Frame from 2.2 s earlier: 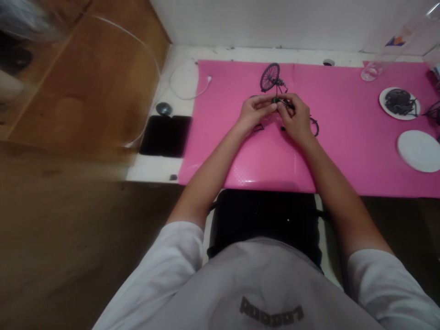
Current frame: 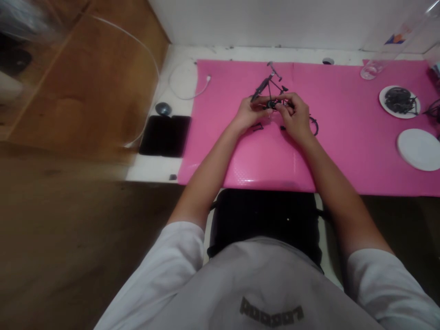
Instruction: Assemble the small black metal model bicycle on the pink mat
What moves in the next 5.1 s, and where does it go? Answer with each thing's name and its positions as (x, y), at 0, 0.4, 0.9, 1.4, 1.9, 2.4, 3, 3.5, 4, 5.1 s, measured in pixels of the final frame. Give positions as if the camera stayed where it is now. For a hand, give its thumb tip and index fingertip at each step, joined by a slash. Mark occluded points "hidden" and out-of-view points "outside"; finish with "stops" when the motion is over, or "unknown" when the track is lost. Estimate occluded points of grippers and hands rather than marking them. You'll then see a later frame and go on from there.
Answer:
black model bicycle frame with front wheel: (269, 89) (269, 89) (267, 87) (269, 88) (269, 89) (268, 89) (269, 89) (263, 84) (260, 82) (266, 84)
left hand: (273, 112)/(274, 101) (273, 113)/(273, 100) (274, 106)/(272, 97) (276, 104)/(272, 97) (277, 106)/(272, 100) (275, 105)/(272, 99) (276, 105)/(272, 100) (271, 98)/(268, 94) (269, 95)/(265, 93) (274, 100)/(271, 97)
right hand: (276, 103)/(275, 99) (275, 104)/(277, 97) (290, 95)/(284, 96) (283, 94)/(280, 97) (281, 99)/(277, 100) (282, 98)/(277, 104) (279, 101)/(276, 105) (287, 95)/(282, 97) (280, 96)/(277, 103) (275, 96)/(276, 106)

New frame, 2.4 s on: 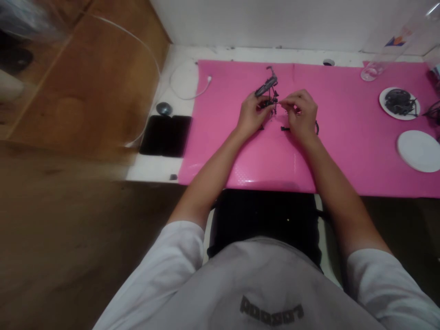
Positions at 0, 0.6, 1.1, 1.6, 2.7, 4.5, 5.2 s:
black model bicycle frame with front wheel: (269, 90) (269, 90) (264, 85) (261, 82) (267, 85) (253, 88) (262, 93)
left hand: (276, 106)/(272, 99) (276, 106)/(272, 101) (271, 99)/(268, 94) (269, 96)/(266, 94) (274, 101)/(271, 98) (269, 98)/(263, 90) (274, 108)/(271, 97)

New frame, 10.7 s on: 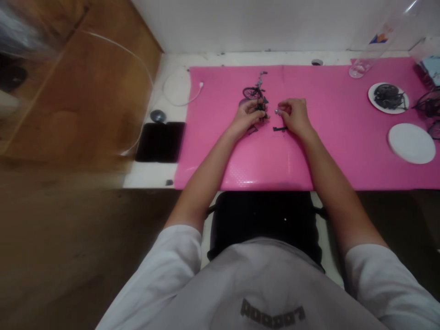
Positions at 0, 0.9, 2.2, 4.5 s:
black model bicycle frame with front wheel: (256, 95) (253, 94) (255, 95) (249, 90)
small gray model rear rack: hidden (275, 102) (272, 101) (264, 104)
left hand: (266, 113)/(264, 102) (267, 107)/(261, 97) (267, 110)/(262, 99) (265, 102)/(258, 94)

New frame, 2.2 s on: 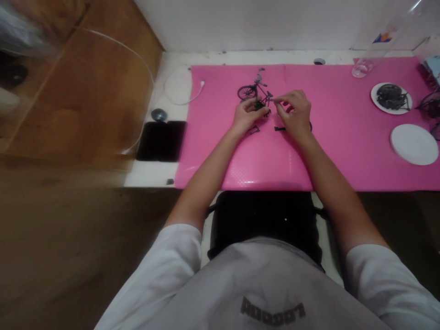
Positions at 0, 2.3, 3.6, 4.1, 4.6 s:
black model bicycle frame with front wheel: (256, 94) (251, 89) (249, 91) (249, 90) (245, 89)
small gray model rear rack: (274, 101) (265, 104) (265, 104) (265, 106) (261, 100)
curved black model fender: (311, 126) hidden (272, 119) (270, 117) (269, 106)
left hand: (268, 109)/(264, 98) (266, 102)/(260, 93) (266, 101)/(257, 93) (266, 102)/(257, 94) (260, 99)/(252, 93)

